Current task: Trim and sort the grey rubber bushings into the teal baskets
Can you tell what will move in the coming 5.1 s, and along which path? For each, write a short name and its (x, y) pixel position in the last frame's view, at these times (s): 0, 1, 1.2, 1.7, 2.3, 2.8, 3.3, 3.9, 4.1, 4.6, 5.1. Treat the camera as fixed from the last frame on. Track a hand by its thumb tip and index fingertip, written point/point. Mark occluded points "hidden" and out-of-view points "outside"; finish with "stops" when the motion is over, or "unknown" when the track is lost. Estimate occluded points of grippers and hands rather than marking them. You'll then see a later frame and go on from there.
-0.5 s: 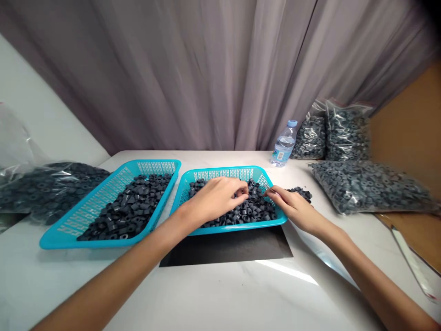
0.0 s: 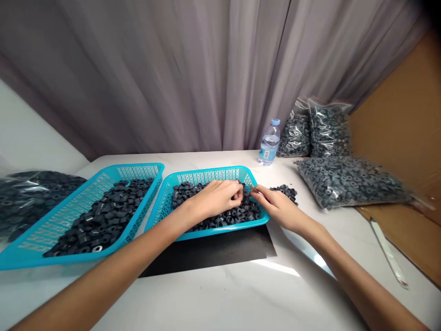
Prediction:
small grey rubber bushing: hidden hidden hidden hidden hidden hidden hidden (233, 193) (226, 190) (202, 205) hidden
left hand: (240, 198)/(240, 202) (236, 220)/(236, 213) (238, 220)/(238, 213) (239, 223)/(241, 216) (234, 218)/(243, 220) (178, 183)/(181, 180) (218, 196)/(218, 198) (237, 199)/(238, 202) (234, 194)/(233, 198) (210, 205)/(207, 206) (230, 201)/(232, 203)

